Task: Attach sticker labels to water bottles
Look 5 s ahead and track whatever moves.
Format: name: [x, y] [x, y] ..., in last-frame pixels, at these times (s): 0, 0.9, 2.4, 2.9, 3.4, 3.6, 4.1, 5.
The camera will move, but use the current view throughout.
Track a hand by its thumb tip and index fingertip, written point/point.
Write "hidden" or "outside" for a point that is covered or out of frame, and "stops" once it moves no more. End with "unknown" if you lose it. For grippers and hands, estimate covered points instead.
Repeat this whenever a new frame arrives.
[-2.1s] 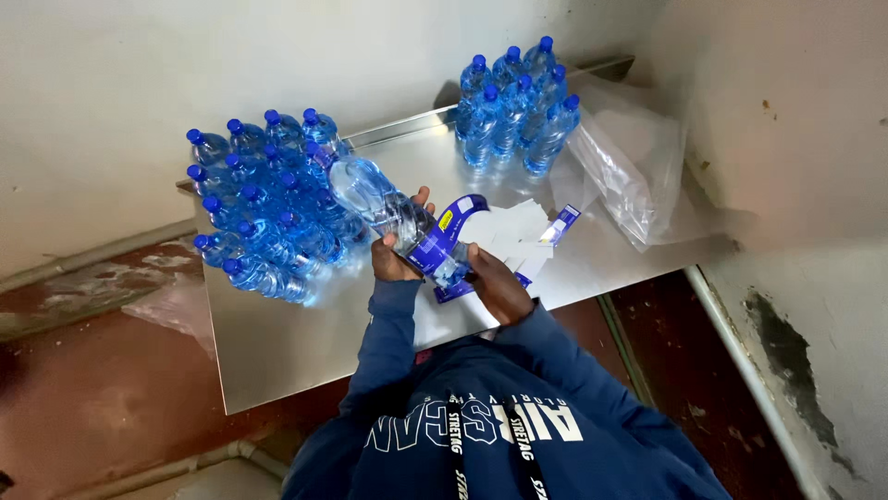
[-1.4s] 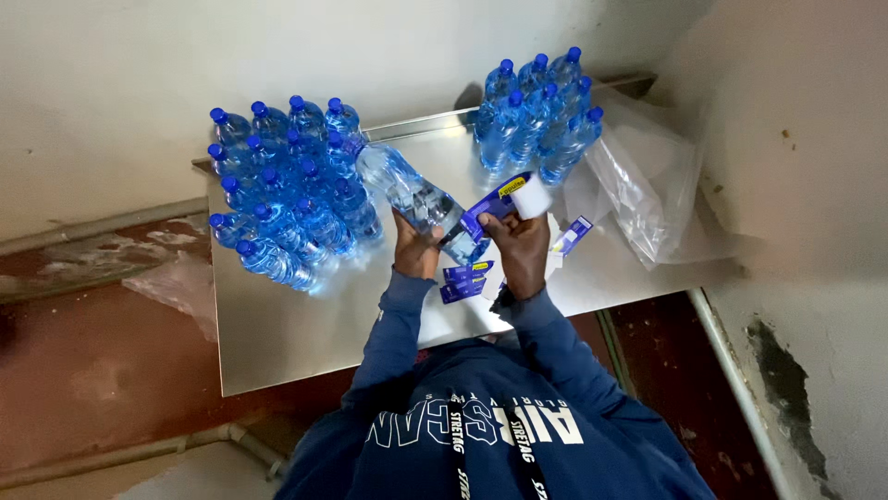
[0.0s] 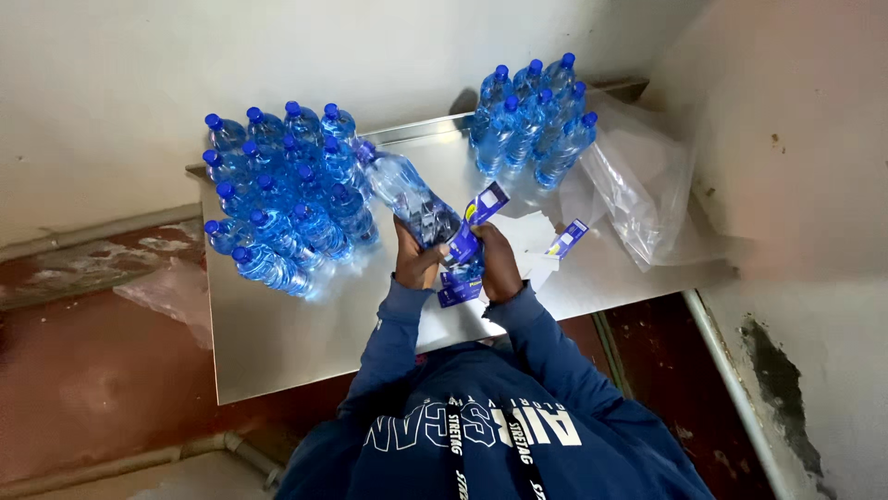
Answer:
clear water bottle with blue cap: [415, 206] [408, 263] [305, 267] stops
blue and yellow sticker label: [472, 222] [438, 298] hidden hidden hidden hidden hidden hidden
blue and yellow sticker label: hidden hidden [460, 288] [461, 293] [463, 277] [460, 275] [441, 252] [446, 232]
white backing paper strip: hidden hidden hidden hidden hidden hidden [472, 263] [506, 274]
left hand: [445, 245]/[402, 194] [371, 240]/[401, 204] [329, 253]/[344, 244] [420, 262]/[415, 255] [472, 260]/[465, 250] [460, 250]/[463, 246] [464, 251]/[464, 250] [441, 227]/[438, 224]
right hand: [471, 228]/[467, 225] [436, 257]/[422, 265] [446, 294]/[451, 284] [448, 286]/[455, 284] [459, 257]/[461, 265] [468, 245]/[469, 262] [474, 236]/[466, 231] [507, 253]/[526, 227]

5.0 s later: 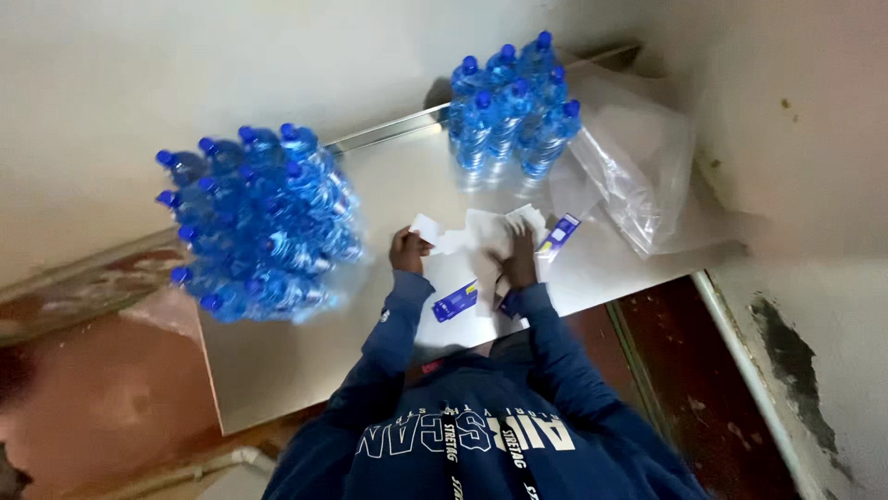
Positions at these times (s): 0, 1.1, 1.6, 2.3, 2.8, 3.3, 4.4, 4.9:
clear water bottle with blue cap: [476, 137] [446, 195] [444, 232] [439, 236] [440, 236] [415, 242] [381, 290] [336, 281]
blue and yellow sticker label: [423, 232] [527, 229] [478, 278] [465, 285] [467, 283] [448, 271] [417, 321] [372, 295]
left hand: [417, 228]/[415, 224] [426, 179]/[451, 180] [455, 279]/[427, 203] [448, 284]/[419, 206] [451, 284]/[422, 209] [426, 282]/[395, 212] [328, 258]/[373, 241] [309, 254]/[279, 270]
right hand: [488, 249]/[506, 219] [526, 216]/[521, 229] [485, 277]/[501, 283] [476, 281]/[489, 291] [475, 279]/[486, 287] [526, 242]/[534, 230] [438, 303]/[401, 325] [368, 318]/[377, 266]

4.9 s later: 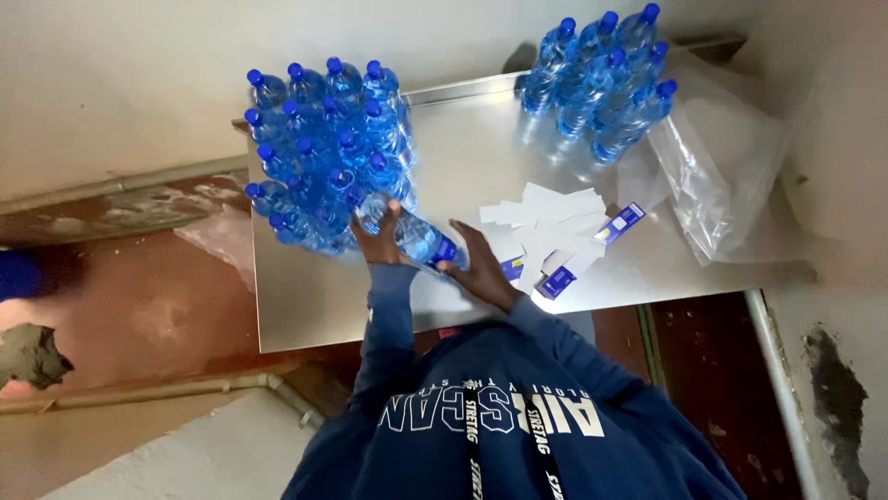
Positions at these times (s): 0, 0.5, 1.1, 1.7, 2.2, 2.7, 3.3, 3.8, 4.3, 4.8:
clear water bottle with blue cap: [409, 233] [387, 234] [386, 226] stops
blue and yellow sticker label: [443, 253] [418, 252] hidden hidden hidden hidden hidden hidden hidden hidden
blue and yellow sticker label: hidden hidden [498, 277] [512, 249] [507, 251] [510, 257] [515, 249] [508, 248] [450, 237] [522, 228]
white backing paper strip: hidden hidden hidden hidden hidden hidden hidden [512, 244] [581, 231] hidden
left hand: [392, 200]/[355, 213] [387, 210]/[339, 211] [395, 207]/[356, 193] [502, 228]/[504, 223] [506, 225]/[508, 215] [492, 231]/[491, 214] [502, 228]/[506, 226] [485, 229]/[489, 230] [442, 220]/[445, 217] [511, 202]/[512, 196]
right hand: [437, 273]/[453, 225] [468, 284]/[465, 245] [488, 266]/[492, 265] [522, 237]/[521, 231] [516, 237]/[515, 234] [526, 233]/[522, 230] [526, 229]/[525, 228] [530, 222]/[518, 221] [616, 216]/[618, 205] [526, 231]/[527, 221]

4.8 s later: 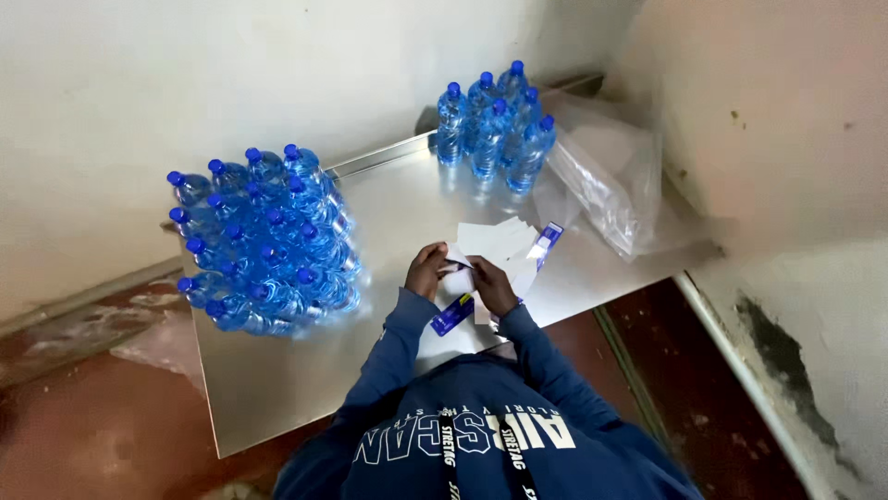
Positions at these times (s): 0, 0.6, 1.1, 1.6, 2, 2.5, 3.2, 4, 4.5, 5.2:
clear water bottle with blue cap: [451, 126] [457, 128] [451, 200] [463, 207] [461, 208] [462, 209] [464, 208] [399, 208] [399, 206] [415, 259]
blue and yellow sticker label: [455, 267] [523, 197] [524, 209] [510, 230] [505, 241] [500, 242] [497, 242] [440, 231] [439, 234] [449, 277]
left hand: [441, 246]/[441, 240] [474, 142]/[433, 121] [455, 187]/[437, 187] [480, 230]/[447, 187] [480, 257]/[442, 189] [480, 251]/[442, 190] [480, 251]/[445, 189] [393, 220]/[392, 191] [384, 219]/[388, 194] [367, 238]/[401, 220]
right hand: [458, 269]/[458, 260] [522, 185]/[509, 198] [515, 198]/[514, 213] [503, 223]/[522, 230] [500, 234]/[520, 242] [494, 237]/[511, 247] [497, 239]/[511, 242] [489, 237]/[498, 220] [433, 251]/[448, 201] [460, 244]/[429, 286]

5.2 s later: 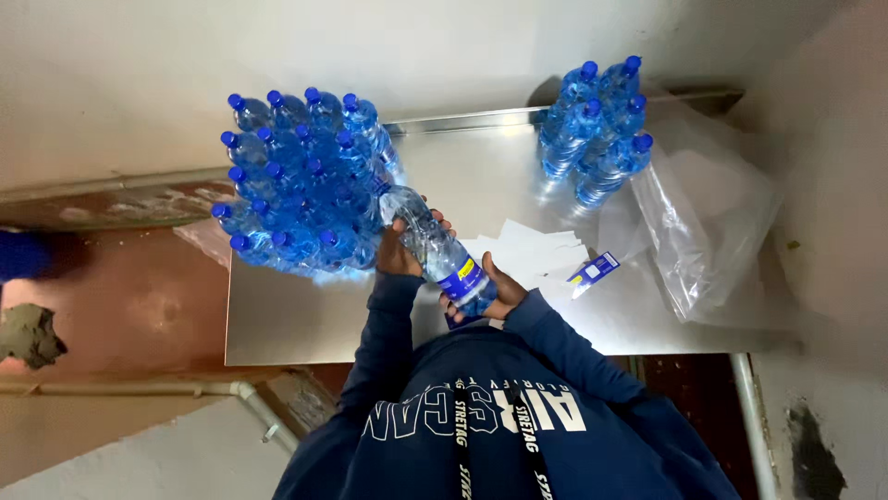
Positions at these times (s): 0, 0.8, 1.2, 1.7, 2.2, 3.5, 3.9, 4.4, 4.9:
clear water bottle with blue cap: [436, 250] [406, 230] [398, 228] [380, 231] [382, 245] stops
blue and yellow sticker label: [465, 279] [431, 262] [416, 260] hidden hidden hidden hidden hidden hidden
blue and yellow sticker label: hidden hidden hidden [461, 309] [466, 311] [496, 315] [478, 309] [465, 300] [463, 296]
left hand: [395, 213]/[437, 202] [411, 192]/[370, 192] [414, 216]/[369, 207] [392, 230]/[347, 205] [398, 232]/[360, 210] [486, 273]/[487, 266] [487, 290]/[490, 273] [445, 325]/[454, 291] [456, 317]/[454, 290]
right hand: [486, 250]/[441, 283] [423, 265]/[435, 233] [435, 290]/[435, 254] [446, 326]/[454, 302] [458, 318]/[454, 300] [506, 269]/[503, 267] [512, 285]/[512, 286] [481, 310]/[485, 302] [476, 284]/[485, 290]

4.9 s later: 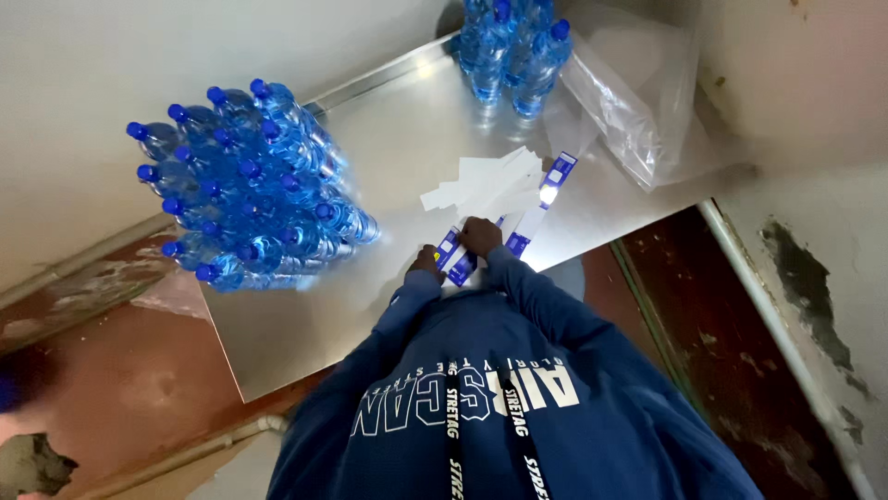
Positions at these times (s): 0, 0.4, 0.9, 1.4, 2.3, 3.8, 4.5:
clear water bottle with blue cap: [541, 69] [541, 69] [541, 69] [541, 69] [541, 69] [456, 121] [447, 125]
blue and yellow sticker label: [445, 250] [455, 236] [483, 233] [463, 200] [460, 174] [533, 160] [517, 162]
left hand: [446, 271]/[435, 247] [453, 215]/[449, 206] [479, 194]/[478, 191] [483, 199]/[483, 197] [450, 162]/[447, 155] [493, 180]/[448, 119] [486, 179]/[440, 124]
right hand: [453, 234]/[464, 236] [461, 210]/[461, 213] [477, 211]/[481, 209] [486, 191]/[479, 183] [484, 188]/[493, 149] [528, 166]/[579, 122] [507, 170]/[556, 139]

